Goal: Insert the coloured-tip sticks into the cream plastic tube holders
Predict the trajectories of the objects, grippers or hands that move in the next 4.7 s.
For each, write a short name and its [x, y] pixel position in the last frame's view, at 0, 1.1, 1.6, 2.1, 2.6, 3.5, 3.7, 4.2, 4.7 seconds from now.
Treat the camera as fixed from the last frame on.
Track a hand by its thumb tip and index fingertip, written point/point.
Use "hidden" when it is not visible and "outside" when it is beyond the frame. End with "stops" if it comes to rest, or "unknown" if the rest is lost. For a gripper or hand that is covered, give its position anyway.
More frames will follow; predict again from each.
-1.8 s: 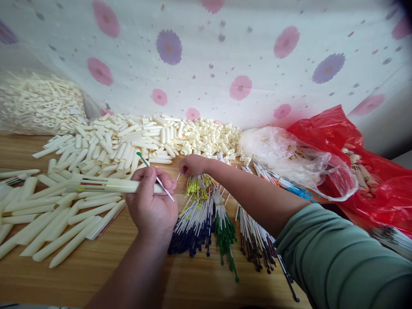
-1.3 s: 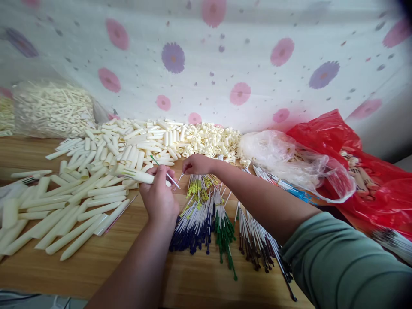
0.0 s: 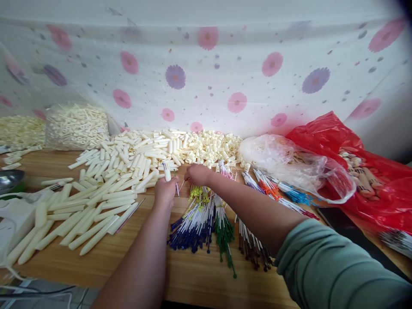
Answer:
cream plastic tube holder: [167, 173] [227, 192] [222, 203] [224, 200] [226, 205] [228, 195] [231, 194] [234, 195] [232, 191]
green-tipped stick: [177, 187] [250, 193] [304, 207] [283, 213] [273, 209] [259, 199] [250, 196] hidden hidden
left hand: [181, 178]/[178, 179] [250, 200]/[249, 207] [232, 196]/[230, 200] [233, 198]/[230, 204] [235, 202]/[232, 209] [235, 201]/[231, 190] [231, 197]/[229, 188] [234, 197]/[229, 189] [231, 193]/[226, 189]
right hand: [190, 181]/[187, 183] [253, 195]/[253, 191] [337, 218]/[341, 212] [305, 228]/[308, 228] [290, 222]/[288, 224] [272, 209]/[271, 207] [262, 202]/[257, 199] [258, 198]/[258, 203] [269, 187]/[264, 185]

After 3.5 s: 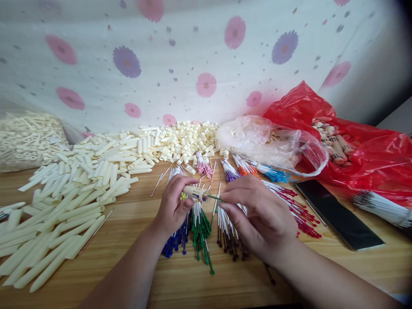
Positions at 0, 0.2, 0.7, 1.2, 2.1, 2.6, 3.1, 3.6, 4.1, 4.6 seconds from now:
cream plastic tube holder: [192, 192] [195, 191] [198, 191] [197, 187] [191, 191] [191, 199] [185, 193] [189, 195] [184, 198] [189, 200]
brown-tipped stick: hidden hidden hidden hidden hidden hidden [222, 203] [208, 190] [214, 195] [207, 213]
left hand: [195, 199]/[199, 185] [191, 195]/[196, 184] [196, 195]/[195, 185] [193, 191]/[192, 185] [198, 191]/[195, 196] [202, 197]/[196, 201] [203, 196]/[205, 198] [206, 198]/[207, 194] [207, 201]/[211, 197] [201, 190]/[200, 198]
right hand: [225, 205]/[219, 204] [220, 196]/[212, 194] [218, 192]/[218, 198] [230, 177]/[225, 175] [238, 217]/[231, 222] [228, 221]/[235, 226] [218, 204]/[224, 202] [206, 191]/[213, 188] [220, 188]/[221, 186] [231, 233]/[221, 241]

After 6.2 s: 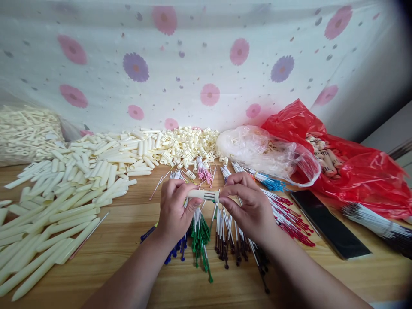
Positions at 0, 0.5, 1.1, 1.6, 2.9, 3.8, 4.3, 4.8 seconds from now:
cream plastic tube holder: [202, 195] [198, 191] [194, 201] [194, 201] [188, 195] [187, 203] [192, 206] [199, 195]
black-tipped stick: hidden hidden hidden hidden [211, 196] [234, 227] [208, 217] [210, 198]
left hand: [201, 198]/[198, 189] [197, 196]/[194, 188] [207, 199]/[201, 203] [206, 200]/[201, 204] [210, 203]/[210, 212] [199, 192]/[198, 197] [200, 195]/[201, 202] [197, 204]/[201, 185]
right hand: [221, 197]/[220, 200] [222, 196]/[216, 194] [270, 234]/[265, 236] [260, 245]/[261, 254] [215, 197]/[210, 191] [262, 251]/[260, 254] [219, 227]/[210, 228] [221, 200]/[213, 196]

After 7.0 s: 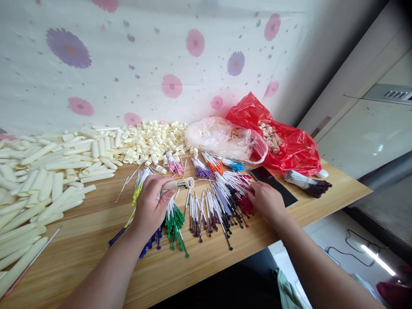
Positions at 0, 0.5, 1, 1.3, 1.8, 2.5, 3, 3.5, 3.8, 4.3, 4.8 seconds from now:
cream plastic tube holder: [177, 185] [164, 190] [131, 183] [125, 183] [150, 190] [166, 195] [170, 195] [168, 192] [168, 190] [165, 185] [169, 188]
red-tipped stick: hidden [192, 182] [164, 188] [160, 184] [188, 169] [185, 197] [178, 194] [175, 192] hidden hidden hidden
left hand: [173, 188]/[174, 181] [180, 194]/[180, 191] [159, 181]/[158, 185] [155, 180]/[153, 183] [166, 185]/[166, 189] [173, 187]/[172, 192] [169, 188]/[170, 190] [171, 190]/[169, 186] [166, 195]/[170, 181] [163, 188]/[160, 181] [167, 191]/[164, 184]
right hand: [251, 191]/[252, 196] [195, 188]/[201, 193] [171, 193]/[179, 197] [173, 202]/[173, 194] [212, 174]/[207, 173] [197, 203]/[190, 208] [190, 201]/[179, 200] [185, 194]/[176, 189] [185, 192]/[182, 192] [185, 186]/[175, 183] [185, 184]/[185, 188]

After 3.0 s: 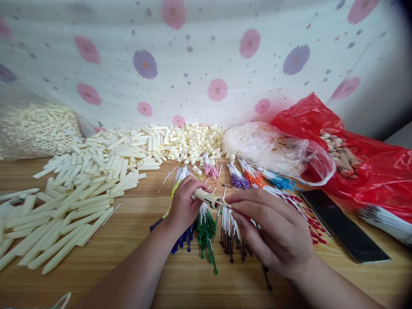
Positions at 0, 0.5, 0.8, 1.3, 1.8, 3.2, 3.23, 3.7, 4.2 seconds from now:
cream plastic tube holder: [207, 198] [206, 196] [208, 194] [204, 187] [208, 191] [202, 191] [203, 192] [205, 194] [167, 186]
left hand: [207, 191]/[208, 194] [210, 194]/[207, 189] [207, 200]/[209, 184] [204, 191]/[200, 182] [207, 195]/[203, 186] [197, 196]/[203, 200] [198, 196]/[203, 200] [203, 199]/[205, 200] [190, 182]/[185, 191]
right hand: [237, 216]/[226, 213] [229, 205]/[222, 199] [228, 202]/[226, 202] [228, 195]/[219, 190] [227, 192]/[228, 197] [219, 218]/[208, 196] [216, 219]/[206, 198] [216, 203]/[206, 203] [203, 283]/[204, 284]

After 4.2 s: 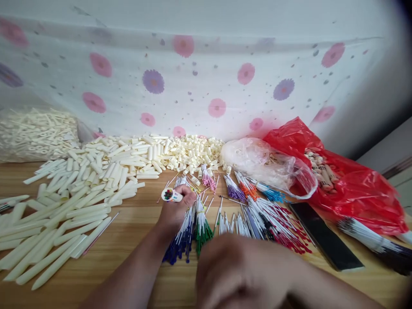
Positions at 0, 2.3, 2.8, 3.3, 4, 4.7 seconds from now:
cream plastic tube holder: [172, 196] [158, 185] [166, 184] [168, 184] [199, 199] [196, 197]
left hand: [194, 193]/[188, 201] [183, 177]/[177, 192] [187, 180]/[181, 193] [189, 183]/[183, 193] [218, 204]/[216, 206] [216, 202]/[212, 202]
right hand: [212, 282]/[211, 285] [246, 150]/[247, 147] [261, 166]/[262, 162] unknown

